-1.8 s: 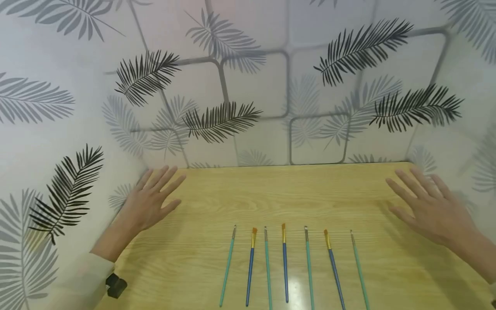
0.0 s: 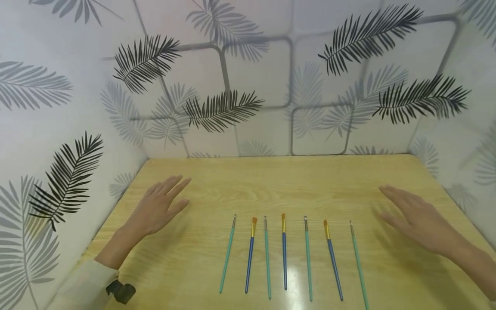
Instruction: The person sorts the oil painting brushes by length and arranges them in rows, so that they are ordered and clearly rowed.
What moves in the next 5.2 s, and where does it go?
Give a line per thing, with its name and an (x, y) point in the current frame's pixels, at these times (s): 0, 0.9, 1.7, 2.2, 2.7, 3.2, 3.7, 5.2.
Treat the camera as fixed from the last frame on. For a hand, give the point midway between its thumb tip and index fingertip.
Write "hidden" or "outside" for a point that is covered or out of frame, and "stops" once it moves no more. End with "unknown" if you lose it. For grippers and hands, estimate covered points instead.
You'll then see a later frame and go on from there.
left hand: (195, 187) (208, 192) (216, 196) (222, 199) (231, 207) (236, 217) (237, 221) (249, 235)
right hand: (372, 196) (360, 206) (354, 212) (352, 217) (349, 221) (342, 225) (337, 229) (327, 235)

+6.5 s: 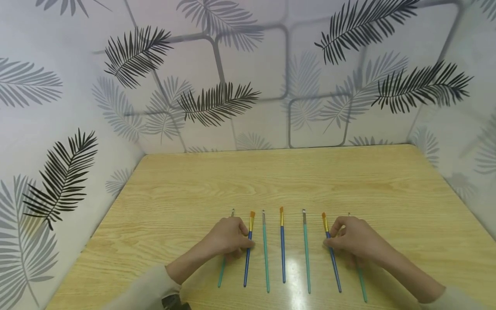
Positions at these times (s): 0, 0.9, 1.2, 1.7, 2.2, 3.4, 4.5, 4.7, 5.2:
blue paintbrush with gold ferrule: (248, 248) (249, 247) (249, 247) (248, 247) (247, 247) (247, 232) (248, 219) (249, 216) (249, 211)
blue paintbrush with gold ferrule: (332, 251) (332, 251) (331, 251) (332, 250) (334, 248) (330, 234) (322, 216) (318, 213) (313, 205)
left hand: (251, 235) (253, 236) (253, 236) (252, 235) (251, 234) (251, 217) (251, 205) (252, 201) (251, 199)
right hand: (322, 235) (321, 236) (322, 235) (323, 233) (324, 230) (321, 218) (314, 203) (312, 199) (308, 194)

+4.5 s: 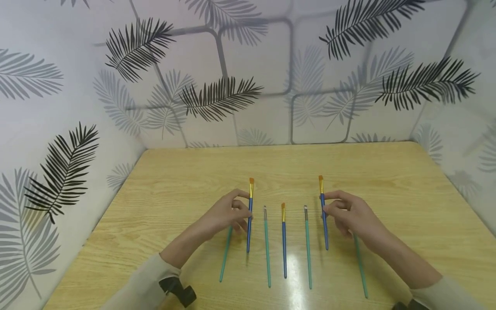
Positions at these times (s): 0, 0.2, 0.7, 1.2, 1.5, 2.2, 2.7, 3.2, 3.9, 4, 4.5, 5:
blue paintbrush with gold ferrule: (250, 215) (251, 213) (251, 207) (245, 202) (248, 195) (254, 189) (256, 183) (258, 177) (261, 175) (261, 174) (261, 172) (265, 172)
blue paintbrush with gold ferrule: (324, 213) (320, 209) (315, 202) (312, 199) (307, 196) (302, 183) (300, 179) (296, 176) (291, 174) (290, 173) (284, 171) (282, 173)
left hand: (253, 201) (254, 198) (253, 195) (247, 191) (250, 187) (256, 180) (258, 173) (260, 169) (263, 167) (263, 167) (262, 165) (267, 166)
right hand: (317, 199) (314, 196) (310, 191) (306, 188) (302, 186) (299, 174) (297, 170) (293, 168) (289, 167) (288, 166) (283, 164) (281, 166)

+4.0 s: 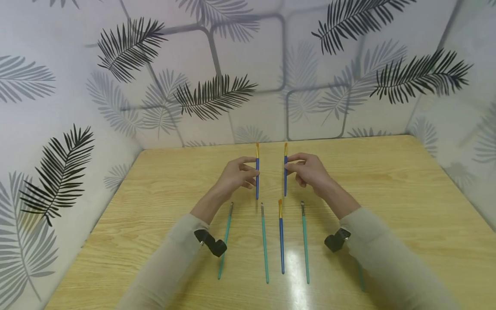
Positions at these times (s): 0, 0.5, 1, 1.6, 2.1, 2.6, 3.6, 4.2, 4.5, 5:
blue paintbrush with gold ferrule: (286, 170) (280, 168) (278, 170) (276, 170) (274, 172) stops
right hand: (284, 163) (279, 161) (277, 163) (276, 163) (274, 165) (273, 169) (273, 170) (275, 168) (274, 162) (277, 164)

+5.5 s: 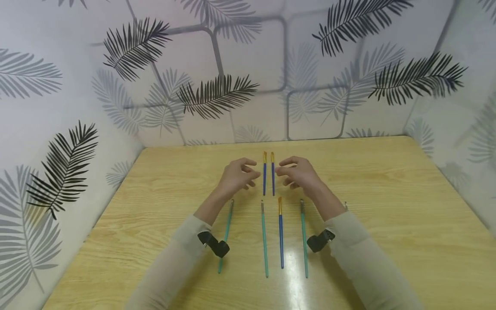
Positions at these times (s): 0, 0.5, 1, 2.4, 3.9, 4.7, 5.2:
left hand: (259, 168) (258, 171) (258, 178) (265, 199) (264, 217) (265, 221) (265, 221)
right hand: (277, 166) (278, 171) (278, 177) (282, 196) (281, 210) stops

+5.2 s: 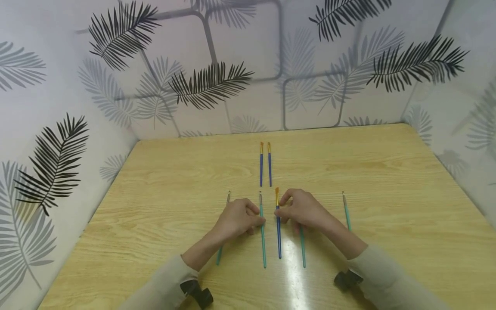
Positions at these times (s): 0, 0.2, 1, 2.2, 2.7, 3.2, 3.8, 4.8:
blue paintbrush with gold ferrule: (278, 223) (279, 222) (278, 223) (280, 219) (278, 214) (276, 200) (280, 188) (285, 166)
long teal paintbrush: (263, 229) (262, 228) (262, 228) (260, 227) (253, 227) (244, 228) (237, 226) (232, 229)
left hand: (262, 213) (263, 213) (263, 213) (259, 218) (255, 213) (246, 214) (239, 213) (232, 220)
right hand: (277, 205) (277, 205) (276, 212) (282, 208) (276, 200) (276, 187) (279, 176) (284, 158)

